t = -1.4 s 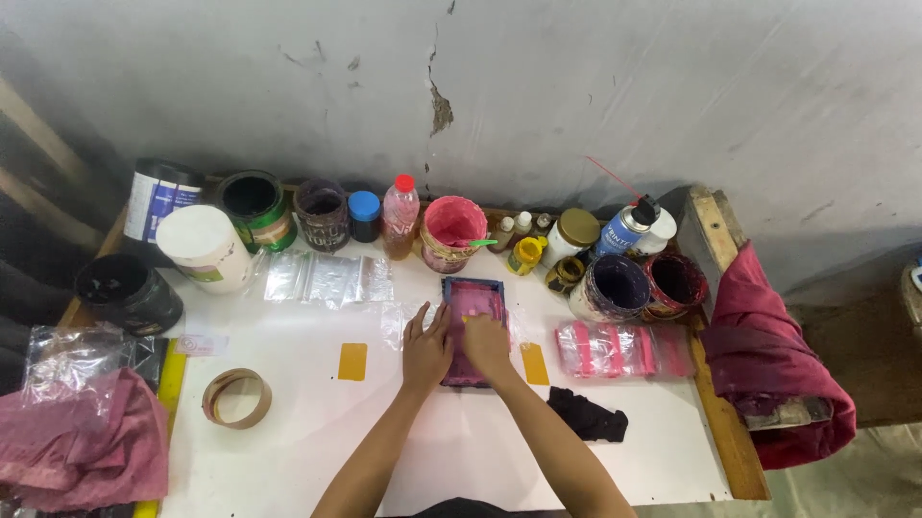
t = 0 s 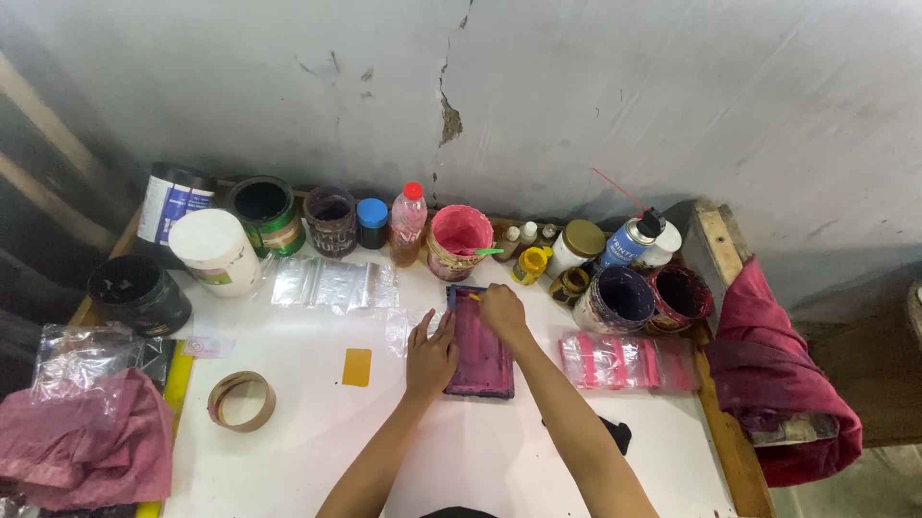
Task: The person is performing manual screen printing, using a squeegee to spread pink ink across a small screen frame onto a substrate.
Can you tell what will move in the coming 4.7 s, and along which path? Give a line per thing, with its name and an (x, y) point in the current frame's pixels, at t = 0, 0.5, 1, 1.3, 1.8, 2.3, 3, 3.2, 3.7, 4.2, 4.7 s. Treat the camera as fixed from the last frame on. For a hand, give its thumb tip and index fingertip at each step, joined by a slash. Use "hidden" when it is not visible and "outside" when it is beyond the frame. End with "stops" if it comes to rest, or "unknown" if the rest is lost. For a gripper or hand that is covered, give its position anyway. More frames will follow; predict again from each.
small yellow squeegee: (475, 296) (476, 326) (479, 364) (477, 306) (468, 317) (472, 367) (480, 315) (482, 333) (483, 372) (487, 331) (488, 317)
right hand: (483, 300)/(491, 299) (484, 328)/(473, 321) (485, 371)/(475, 366) (477, 309)/(470, 308) (471, 317)/(461, 312) (477, 368)/(471, 364) (486, 315)/(475, 312) (489, 331)/(476, 330) (494, 371)/(482, 370) (479, 330)/(489, 342) (483, 320)/(493, 325)

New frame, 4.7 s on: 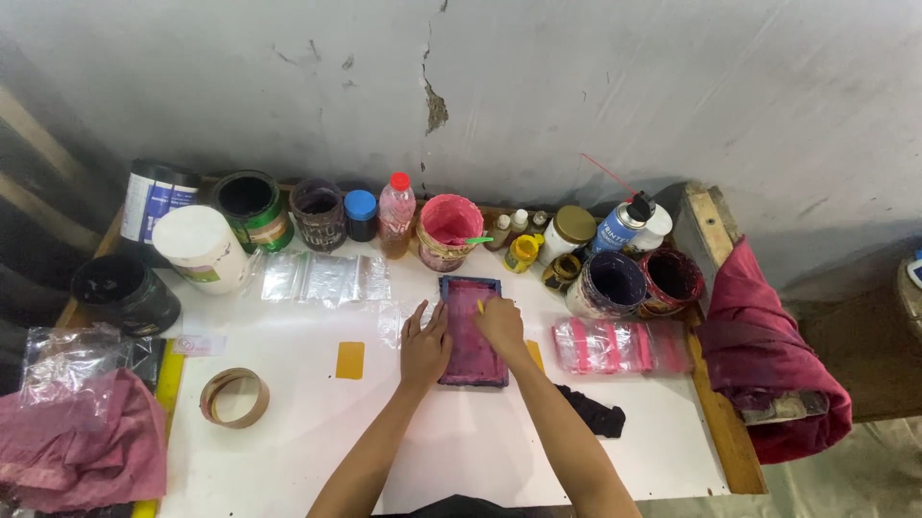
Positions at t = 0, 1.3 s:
right hand: (476, 309)/(486, 314) (476, 324)/(465, 315)

